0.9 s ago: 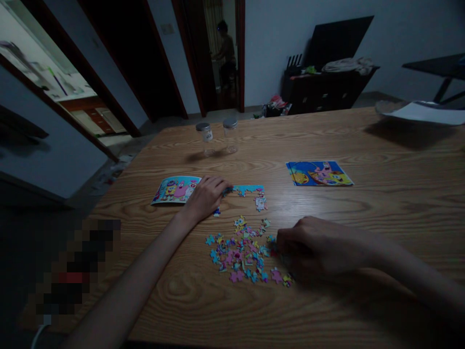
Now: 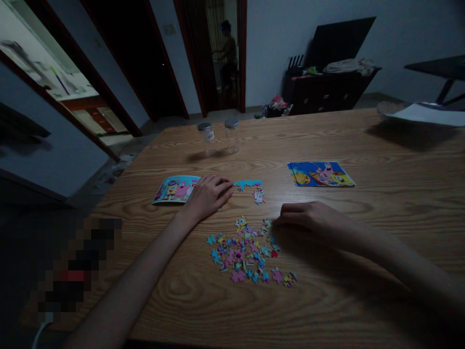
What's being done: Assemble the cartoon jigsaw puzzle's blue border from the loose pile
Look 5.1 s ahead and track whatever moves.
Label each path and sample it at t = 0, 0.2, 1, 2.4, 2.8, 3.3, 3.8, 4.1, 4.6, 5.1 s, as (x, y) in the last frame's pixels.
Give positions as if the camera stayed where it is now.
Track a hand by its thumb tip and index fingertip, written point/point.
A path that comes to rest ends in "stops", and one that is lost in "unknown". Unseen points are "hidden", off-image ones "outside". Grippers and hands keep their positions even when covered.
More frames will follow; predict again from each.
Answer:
small pale multicolored jigsaw piece: (268, 224) (269, 223) (260, 203) (263, 203) (263, 204) (260, 202) stops
left hand: (231, 192)/(233, 185) (228, 189)/(232, 183) (226, 188)/(232, 183) (254, 210)/(258, 199) (253, 209)/(257, 203) (254, 211)/(256, 207) (253, 209)/(250, 209) (253, 209)/(251, 208) stops
right hand: (283, 225)/(277, 230) (281, 220)/(277, 222) (268, 204)/(262, 203) (270, 203)/(268, 204) (268, 206)/(267, 206) (265, 204)/(265, 203) (263, 202)/(263, 201) (263, 202)/(263, 201) (269, 209)/(264, 206) (269, 211)/(265, 209)

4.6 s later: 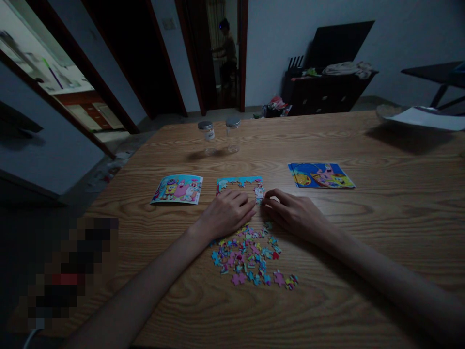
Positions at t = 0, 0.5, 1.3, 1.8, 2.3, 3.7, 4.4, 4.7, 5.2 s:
small pale multicolored jigsaw piece: (259, 203) (259, 203) (258, 201) (259, 201) (263, 216) (262, 218) (269, 210) (267, 207) (255, 208)
left hand: (255, 212)/(252, 207) (256, 211)/(252, 206) (254, 211)/(253, 205) (255, 211)/(256, 203) (253, 210)/(255, 205) (249, 216)/(247, 214) (227, 188)/(223, 195) (242, 200)/(238, 207) (249, 211)/(248, 211)
right hand: (269, 210)/(265, 207) (270, 213)/(266, 209) (271, 212)/(265, 207) (269, 214)/(264, 210) (274, 222)/(266, 217) (267, 223)/(267, 218) (273, 215)/(271, 211) (270, 212)/(271, 207) (261, 214)/(261, 209)

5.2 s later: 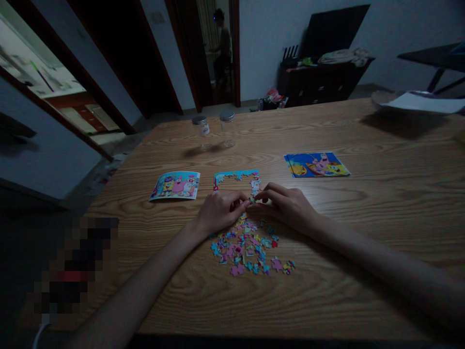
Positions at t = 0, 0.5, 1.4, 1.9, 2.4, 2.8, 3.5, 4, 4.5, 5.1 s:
small pale multicolored jigsaw piece: (252, 200) (253, 201) (250, 201) (236, 184) (238, 190) (239, 191) (240, 192) (236, 189) stops
left hand: (247, 203)/(246, 204) (247, 204)/(246, 205) (244, 203)/(244, 203) (231, 188)/(229, 188) (233, 193)/(232, 192) (234, 193)/(232, 193) (235, 193)/(234, 193) (236, 191)/(237, 184) (235, 193)/(235, 194) (235, 192)/(235, 191)
right hand: (258, 205)/(258, 201) (262, 201)/(258, 202) (261, 202)/(258, 202) (263, 202)/(258, 202) (261, 206)/(257, 206) (260, 207)/(257, 207) (260, 209)/(261, 212) stops

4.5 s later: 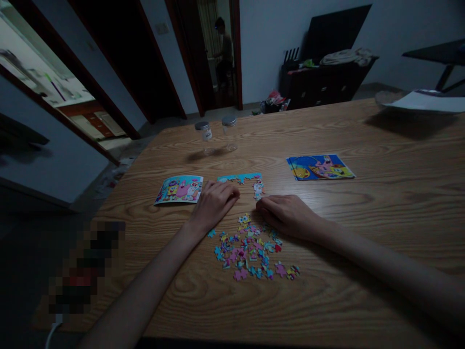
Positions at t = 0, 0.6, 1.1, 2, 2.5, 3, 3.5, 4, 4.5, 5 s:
small pale multicolored jigsaw piece: (238, 195) (238, 194) (238, 193) (242, 192) (251, 187) stops
left hand: (238, 196)/(237, 198) (238, 195)/(238, 195) (239, 196)/(240, 194) (238, 194)/(243, 178) (221, 187)/(231, 182) (221, 188)/(224, 178) (217, 185)/(217, 174) (192, 178)/(201, 167) (206, 189)/(201, 179) (217, 183)/(213, 173)
right hand: (263, 212)/(263, 215) (263, 212)/(263, 215) (263, 213)/(263, 215) (254, 199)/(241, 188) (252, 190)/(249, 186) (253, 191)/(249, 185) (252, 193)/(249, 188) stops

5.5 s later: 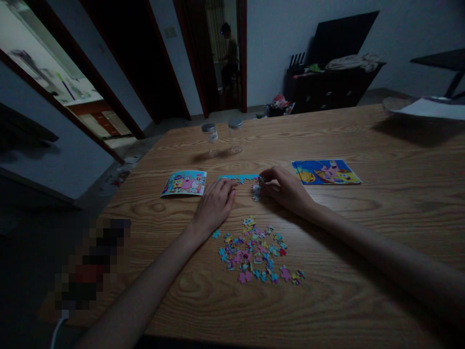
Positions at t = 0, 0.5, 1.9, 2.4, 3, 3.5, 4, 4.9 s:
small pale multicolored jigsaw piece: (260, 179) (254, 187) (252, 196) (252, 196) (237, 190) (233, 194) (235, 196) (233, 198)
left hand: (234, 192)/(238, 187) (222, 189)/(230, 181) (245, 198)/(243, 192) (246, 200)/(243, 198) (233, 192)/(232, 192) (230, 196)/(228, 197) (234, 198)/(234, 194) (234, 195)/(232, 196)
right hand: (262, 184)/(261, 180) (259, 191)/(254, 185) (256, 200)/(252, 195) (256, 202)/(252, 197) (256, 199)/(250, 193) (257, 198)/(252, 200) (259, 194)/(253, 195) (259, 219)/(257, 216)

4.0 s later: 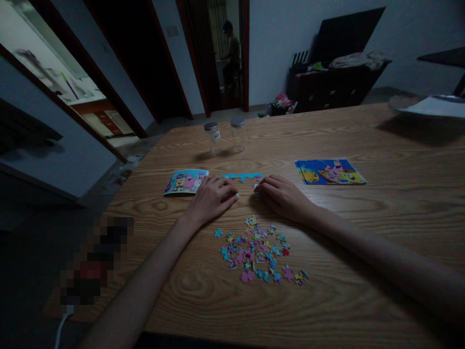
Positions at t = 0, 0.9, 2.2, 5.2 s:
yellow cartoon-face jigsaw piece: (251, 221) (251, 221) (250, 209) (250, 213)
left hand: (236, 197)/(236, 193) (236, 194)/(234, 195) (230, 189)/(228, 191) (225, 182)/(226, 188)
right hand: (262, 194)/(255, 194) (262, 218)/(259, 216) (258, 206)/(258, 209) unknown

